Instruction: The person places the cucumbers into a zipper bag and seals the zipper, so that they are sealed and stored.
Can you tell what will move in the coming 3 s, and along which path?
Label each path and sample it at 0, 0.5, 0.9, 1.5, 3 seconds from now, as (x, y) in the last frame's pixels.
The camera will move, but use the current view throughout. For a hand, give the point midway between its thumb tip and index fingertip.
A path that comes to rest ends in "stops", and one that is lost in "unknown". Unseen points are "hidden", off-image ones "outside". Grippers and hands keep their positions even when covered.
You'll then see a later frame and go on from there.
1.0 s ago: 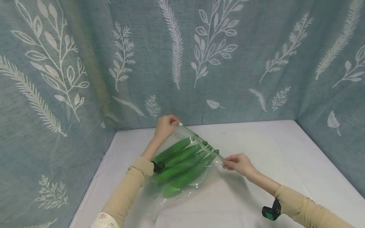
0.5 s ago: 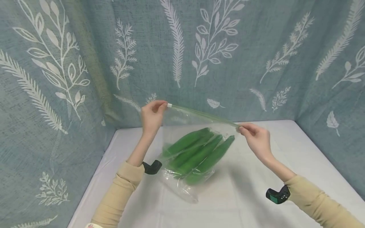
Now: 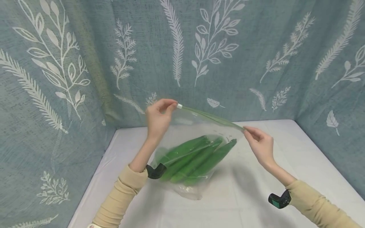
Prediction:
left hand: (170, 104) (183, 108) (187, 110) (181, 109) unknown
right hand: (236, 128) (209, 116) (189, 114) (196, 120) unknown

